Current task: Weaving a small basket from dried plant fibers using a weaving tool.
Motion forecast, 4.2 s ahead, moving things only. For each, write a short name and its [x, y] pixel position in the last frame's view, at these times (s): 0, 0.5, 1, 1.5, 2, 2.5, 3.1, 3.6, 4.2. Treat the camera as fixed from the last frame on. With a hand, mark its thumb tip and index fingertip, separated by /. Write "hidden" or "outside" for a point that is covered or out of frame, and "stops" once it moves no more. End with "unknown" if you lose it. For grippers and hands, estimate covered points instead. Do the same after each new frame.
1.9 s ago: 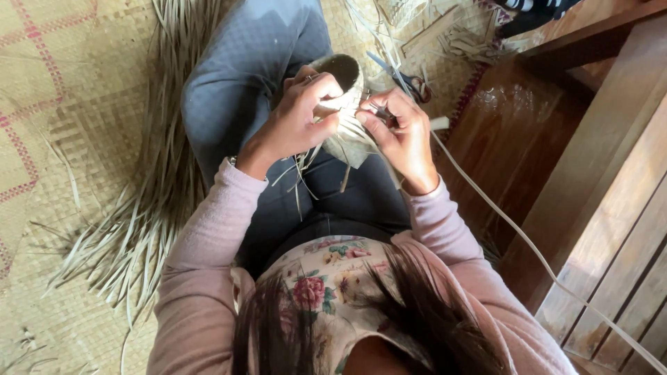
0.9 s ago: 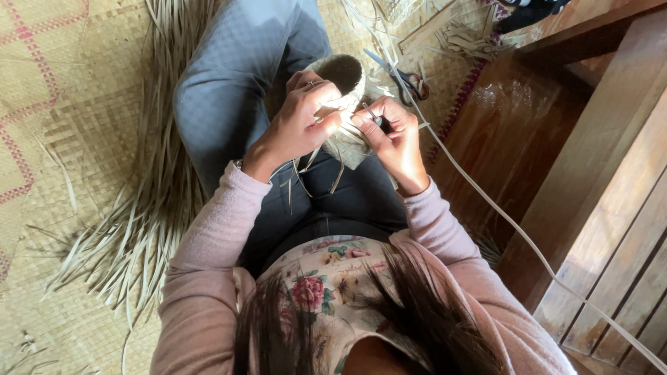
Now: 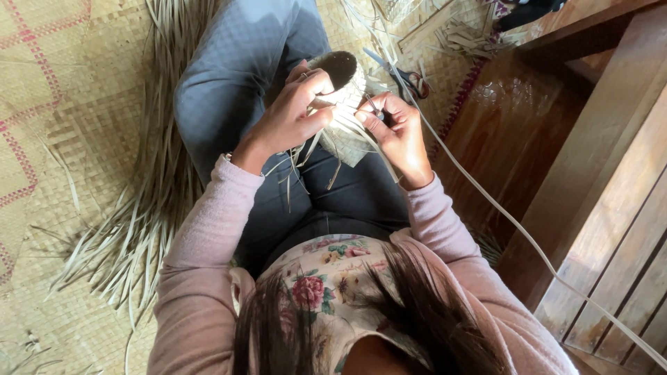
small woven basket with loose fiber ends: [342, 104] [342, 103] [349, 102] [351, 100] [351, 94] [350, 93] [351, 94] [350, 96] [346, 101]
small dark metal weaving tool: [379, 112] [380, 106] [391, 104] [394, 105] [392, 107] [391, 108] [391, 108] [392, 80] [386, 81]
left hand: [326, 109]/[345, 92] [331, 100]/[331, 95] [340, 102]/[342, 94] [351, 97]/[345, 93] [348, 86]/[347, 75] [352, 81]/[343, 77] [348, 80]/[336, 76] [352, 89]/[344, 85] [353, 94]/[340, 93]
right hand: [358, 118]/[363, 116] [361, 109]/[363, 109] [372, 104]/[376, 104] [373, 106]/[378, 107] [371, 110]/[375, 110] [370, 110]/[373, 107] [372, 109]/[375, 110] [369, 94]/[369, 74] [367, 95]/[367, 78]

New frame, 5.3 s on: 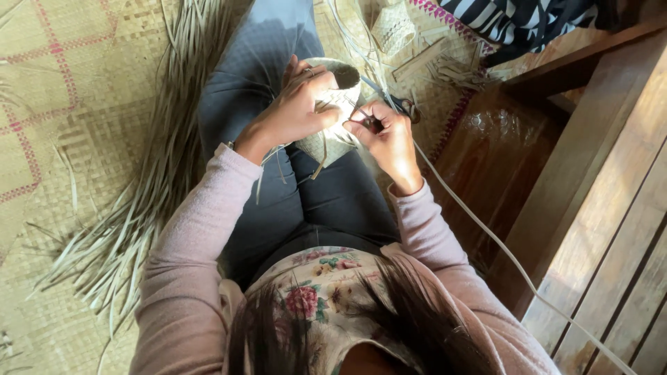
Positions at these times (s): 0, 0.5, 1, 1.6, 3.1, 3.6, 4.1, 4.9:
small dark metal weaving tool: [370, 122] [366, 116] [368, 115] [367, 115] [367, 113] [383, 123] [382, 115] [369, 117]
left hand: [331, 109]/[335, 96] [323, 83]/[327, 86] [326, 95]/[324, 91] [328, 97]/[325, 87] [329, 92]/[327, 86] [330, 93]/[330, 88] [332, 96]/[332, 95] [335, 93]/[328, 103]
right hand: [348, 127]/[355, 123] [353, 121]/[351, 119] [357, 121]/[352, 118] [355, 120]/[354, 121] [359, 118]/[358, 117] [371, 129]/[369, 126] [363, 118]/[366, 117] [357, 124]/[356, 121]

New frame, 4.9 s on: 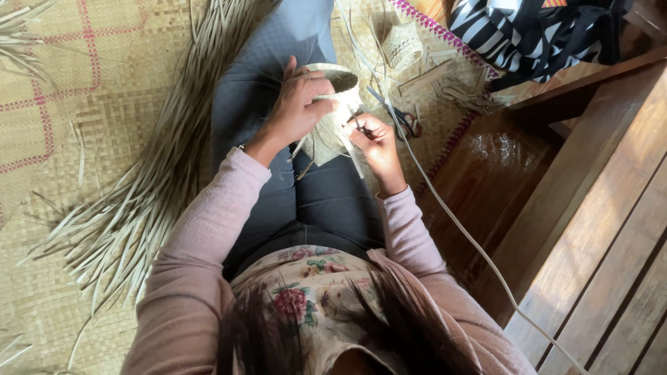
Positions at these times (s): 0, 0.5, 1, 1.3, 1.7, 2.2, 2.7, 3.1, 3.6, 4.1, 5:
small woven basket with loose fiber ends: [331, 112] [330, 112] [331, 111] [328, 107] [321, 127] [317, 125] [311, 119] [312, 112] [316, 108] [317, 107] [320, 112]
small dark metal weaving tool: [361, 127] [391, 133] [363, 130] [359, 131] [352, 133] [350, 130] [346, 129] [344, 125] [345, 129] [346, 129] [343, 122]
left hand: [330, 100]/[322, 109] [328, 88]/[323, 106] [336, 93]/[321, 107] [337, 86]/[320, 99] [329, 100]/[318, 107] [315, 112]/[325, 115] [322, 116]/[320, 108] [323, 124]/[325, 121] [334, 125]/[327, 126] [332, 124]/[331, 126] [324, 116]/[318, 118]
right hand: [349, 133]/[348, 129] [380, 137]/[375, 133] [356, 130]/[344, 110] [356, 128]/[345, 104] [341, 128]/[333, 119] [338, 128]/[332, 120] [334, 123]/[330, 122] [330, 123]/[331, 105] [335, 130]/[332, 135] [336, 129]/[332, 132] [339, 124]/[344, 117]

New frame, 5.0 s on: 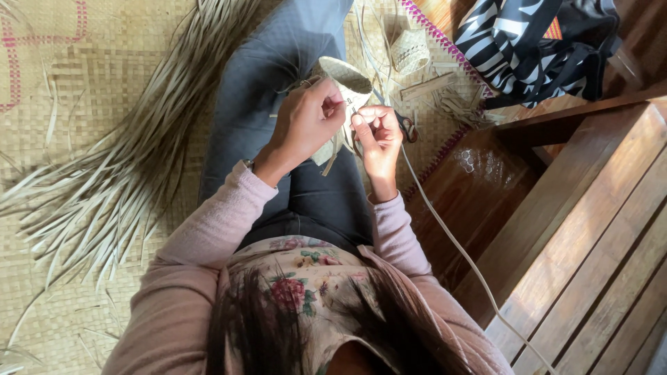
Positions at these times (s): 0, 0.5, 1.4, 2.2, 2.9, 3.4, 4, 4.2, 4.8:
small woven basket with loose fiber ends: [339, 102] [336, 102] [336, 102] [336, 101] [339, 103] [341, 105] [346, 107] [348, 108] [344, 121]
small dark metal weaving tool: [360, 116] [357, 114] [355, 113] [357, 113] [359, 114] [361, 116] [366, 119] [367, 121] [375, 143]
left hand: [343, 106]/[337, 108] [340, 105]/[340, 103] [339, 104]/[334, 101] [341, 108]/[335, 109] [341, 106]/[339, 101] [339, 107]/[341, 104] [350, 109]/[348, 104] [357, 114]/[350, 109] [345, 99]/[342, 105]
right hand: [355, 117]/[361, 111] [354, 115]/[358, 118] [350, 117]/[354, 118] [353, 116]/[357, 118] [353, 116]/[356, 118] [356, 119]/[359, 120] [362, 122]/[364, 124] [365, 124]/[366, 126] [371, 138]/[364, 122]

